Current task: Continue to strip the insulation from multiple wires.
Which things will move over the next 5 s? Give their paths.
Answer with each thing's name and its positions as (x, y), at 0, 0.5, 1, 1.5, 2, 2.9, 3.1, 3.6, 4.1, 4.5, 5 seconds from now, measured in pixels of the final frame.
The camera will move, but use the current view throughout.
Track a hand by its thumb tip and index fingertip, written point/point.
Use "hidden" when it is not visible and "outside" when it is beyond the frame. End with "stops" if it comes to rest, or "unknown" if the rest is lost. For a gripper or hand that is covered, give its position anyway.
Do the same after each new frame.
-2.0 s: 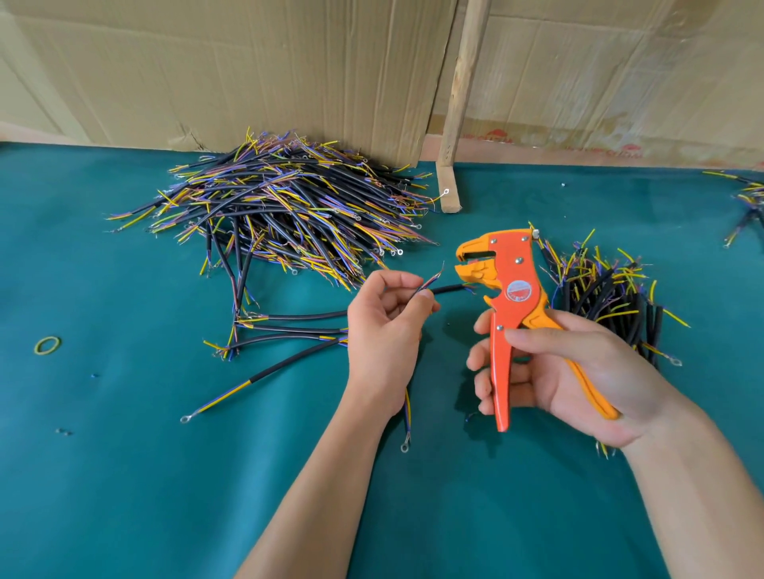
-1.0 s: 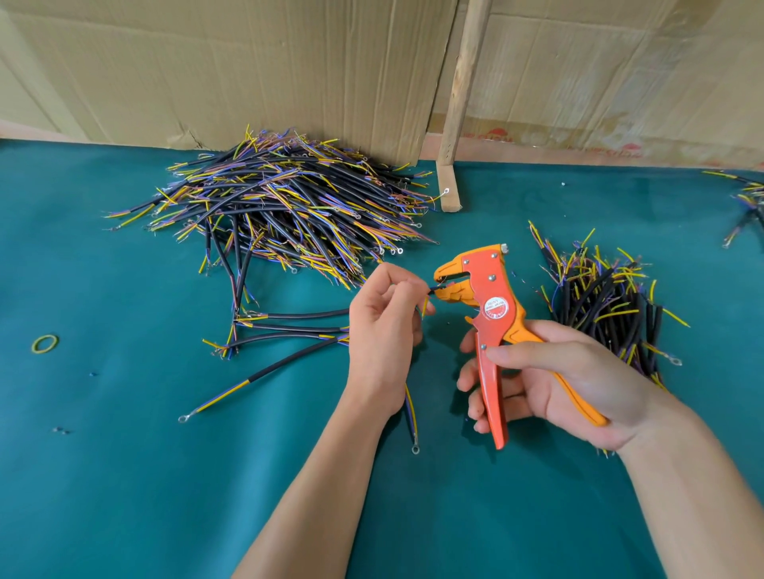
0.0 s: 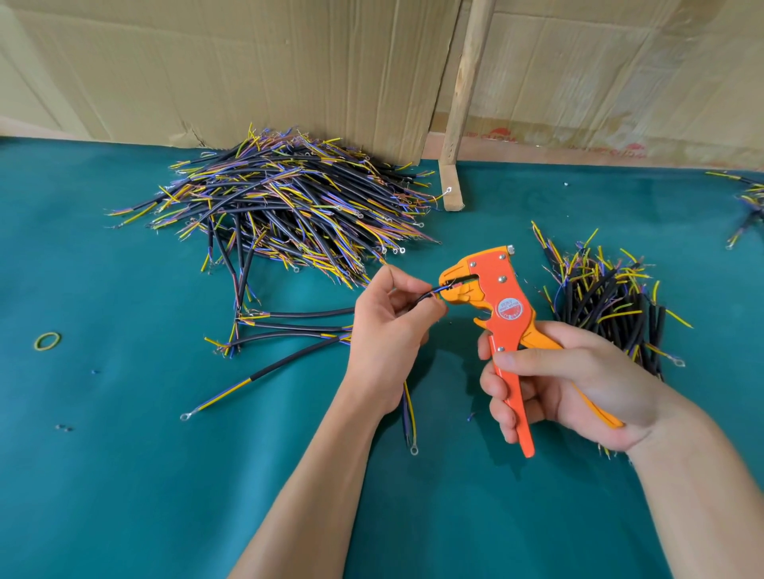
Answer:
orange wire stripper: (511, 325) (510, 325) (510, 325) (513, 327) (511, 331) (509, 328) (510, 327) (511, 327) (509, 316) (530, 301) (513, 310)
left hand: (441, 304)/(425, 296) (439, 306)/(426, 297) (438, 307)/(425, 298) (433, 312)/(424, 300) (429, 311)/(426, 302) (432, 310)/(419, 298) (432, 310)/(421, 300) (432, 310)/(422, 300) (427, 308)/(419, 298) (423, 304)/(417, 291) (418, 287)/(417, 274)
right hand: (490, 366)/(479, 358) (490, 364)/(480, 359) (487, 361)/(484, 361) (495, 364)/(485, 363) (501, 374)/(481, 366) (492, 364)/(480, 362) (491, 362)/(480, 360) (489, 361)/(487, 363) (477, 346)/(489, 351) (508, 330)/(485, 325) (494, 353)/(468, 340)

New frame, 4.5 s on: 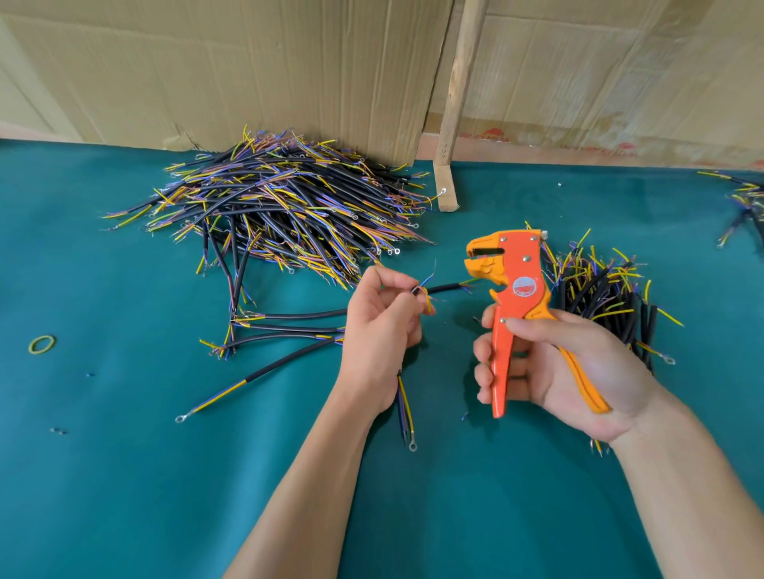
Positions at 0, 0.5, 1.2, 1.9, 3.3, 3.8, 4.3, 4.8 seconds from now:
orange wire stripper: (522, 301) (505, 310) (508, 308) (514, 291) (540, 284) (522, 317) stops
black sleeved cable with ring terminal: (400, 380) (407, 386) (418, 392) (434, 397) (435, 362) (429, 363) stops
left hand: (417, 304)/(411, 291) (412, 287)/(410, 274) (431, 301)/(438, 292) (443, 314)/(454, 301) (462, 312)/(456, 290) (451, 305)/(443, 289) stops
right hand: (500, 330)/(478, 324) (485, 352)/(461, 339) (490, 350)/(465, 334) (488, 334)/(457, 296) (520, 326)/(475, 293) (509, 364)/(469, 345) (506, 354)/(483, 348) (505, 360)/(480, 352)

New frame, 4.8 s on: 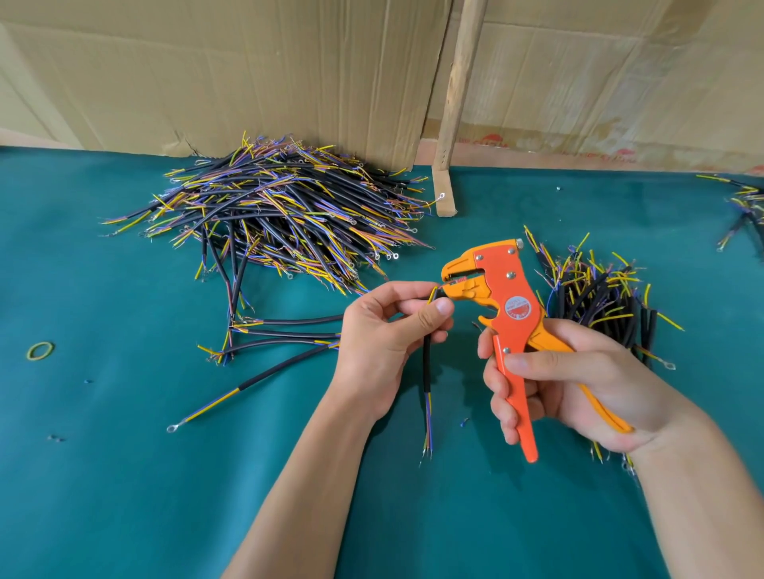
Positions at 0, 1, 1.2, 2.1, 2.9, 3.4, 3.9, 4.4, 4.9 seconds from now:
orange wire stripper: (519, 322) (522, 322) (521, 323) (521, 301) (522, 300) (530, 295) (545, 361) (470, 310) (470, 306)
black sleeved cable with ring terminal: (426, 368) (426, 368) (427, 368) (414, 349) (409, 425) (390, 449) (533, 337) hidden hidden
left hand: (449, 309)/(442, 296) (449, 309)/(440, 295) (447, 309)/(439, 294) (437, 300)/(439, 292) (450, 322)/(456, 329) (442, 349)/(455, 356) (583, 225)/(583, 244) (406, 203)/(412, 195) (321, 209)/(344, 209)
right hand: (503, 367)/(478, 358) (502, 368)/(487, 358) (501, 368)/(488, 359) (488, 343)/(469, 326) (490, 331)/(460, 311) (509, 325)/(466, 303) (495, 345)/(468, 322) (463, 353)/(414, 323) (450, 355)/(405, 330)

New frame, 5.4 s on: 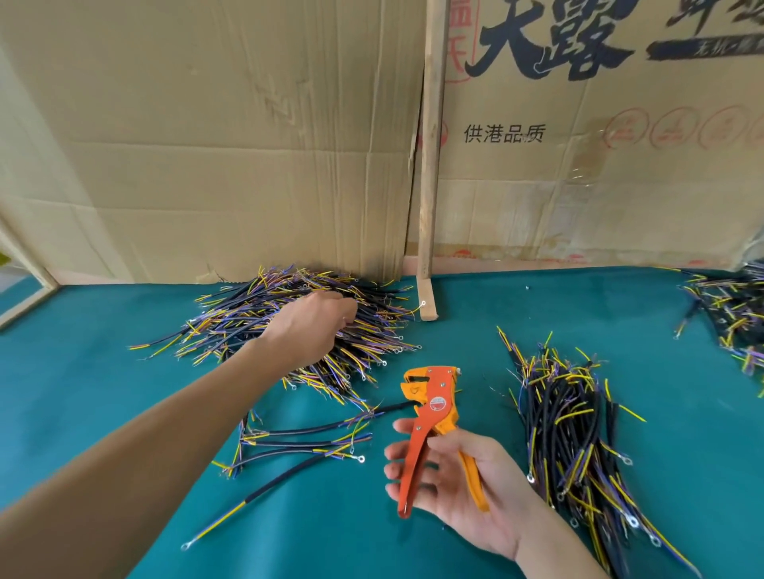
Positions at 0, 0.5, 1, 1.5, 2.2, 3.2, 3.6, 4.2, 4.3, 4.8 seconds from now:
orange wire stripper: (436, 414) (437, 413) (420, 433) (481, 394) (499, 388) (480, 398) (465, 404) (463, 404) (458, 408) (455, 405)
black sleeved cable with ring terminal: hidden (376, 374) (381, 495) (429, 437) (437, 440) (429, 444) (419, 451) (413, 453) (403, 458) (393, 458)
left hand: (327, 317)/(340, 320) (355, 367)/(366, 370) (409, 576)/(413, 567) (427, 509)/(432, 499) (418, 504)/(414, 525) (416, 486)/(425, 504) (375, 360)/(401, 359) (390, 394)/(400, 401) (408, 392)/(417, 398) (392, 395)/(388, 393)
right hand: (416, 460)/(385, 439) (421, 458)/(385, 434) (425, 474)/(372, 458) (479, 419)/(422, 389) (488, 396)/(443, 376) (478, 418)/(417, 394) (466, 427)/(403, 412) (463, 426)/(402, 409) (458, 430)/(398, 412) (452, 425)/(402, 410)

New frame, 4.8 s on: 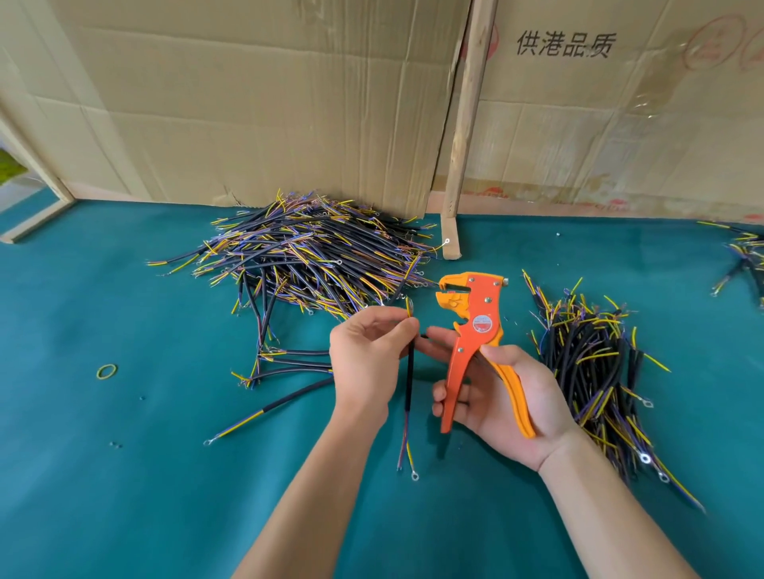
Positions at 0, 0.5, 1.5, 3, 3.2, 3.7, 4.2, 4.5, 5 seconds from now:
orange wire stripper: (480, 334) (484, 333) (488, 332) (499, 331) (497, 335) (458, 370) (452, 373) stops
black sleeved cable with ring terminal: (409, 382) (391, 446) (390, 465) (383, 475) (378, 462) (382, 455) (383, 461) stops
left hand: (413, 323)/(410, 320) (400, 350)/(410, 349) (406, 343)/(415, 339) (421, 363)/(431, 357) (394, 344)/(397, 346) (379, 339)/(386, 343) (390, 342)/(396, 346) stops
right hand: (477, 352)/(423, 337) (479, 349)/(429, 334) (481, 350)/(434, 332) (486, 346)/(444, 327) (476, 353)/(442, 332) (439, 393)/(419, 387) (428, 408)/(415, 395) (423, 405)/(421, 399) (422, 408)/(422, 399)

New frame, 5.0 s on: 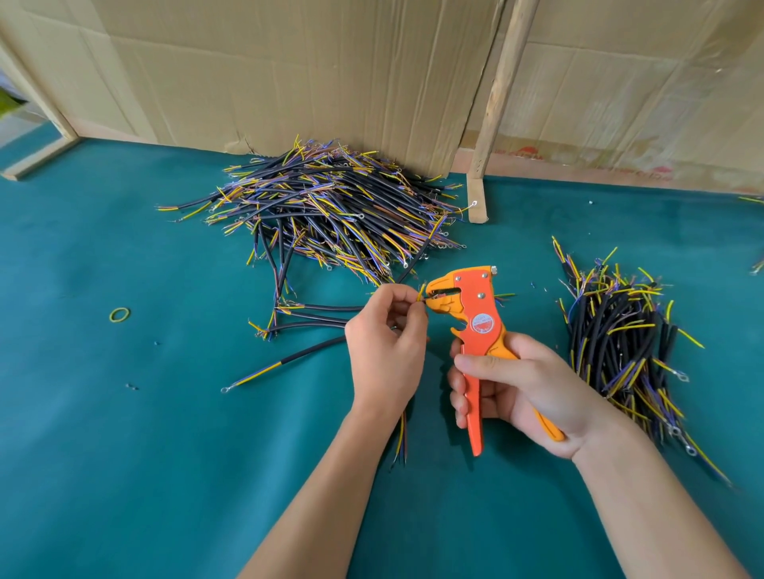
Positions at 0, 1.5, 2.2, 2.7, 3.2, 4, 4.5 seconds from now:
orange wire stripper: (482, 335) (517, 317) (477, 342) (475, 347) (480, 344) (543, 306) (584, 298)
black sleeved cable with ring terminal: (402, 420) (382, 405) (329, 392) (328, 394) (327, 394) (325, 392) (480, 334)
left hand: (414, 306)/(420, 306) (421, 306)/(434, 303) (398, 311)/(404, 314) (407, 317)/(411, 318) (405, 315)/(411, 319) (397, 311)/(403, 310) (492, 284)/(501, 272)
right hand: (451, 367)/(449, 359) (483, 342)/(472, 328) (457, 383)/(443, 368) (453, 389)/(440, 373) (451, 377)/(452, 375) (502, 318)/(497, 306) (547, 332)/(514, 285)

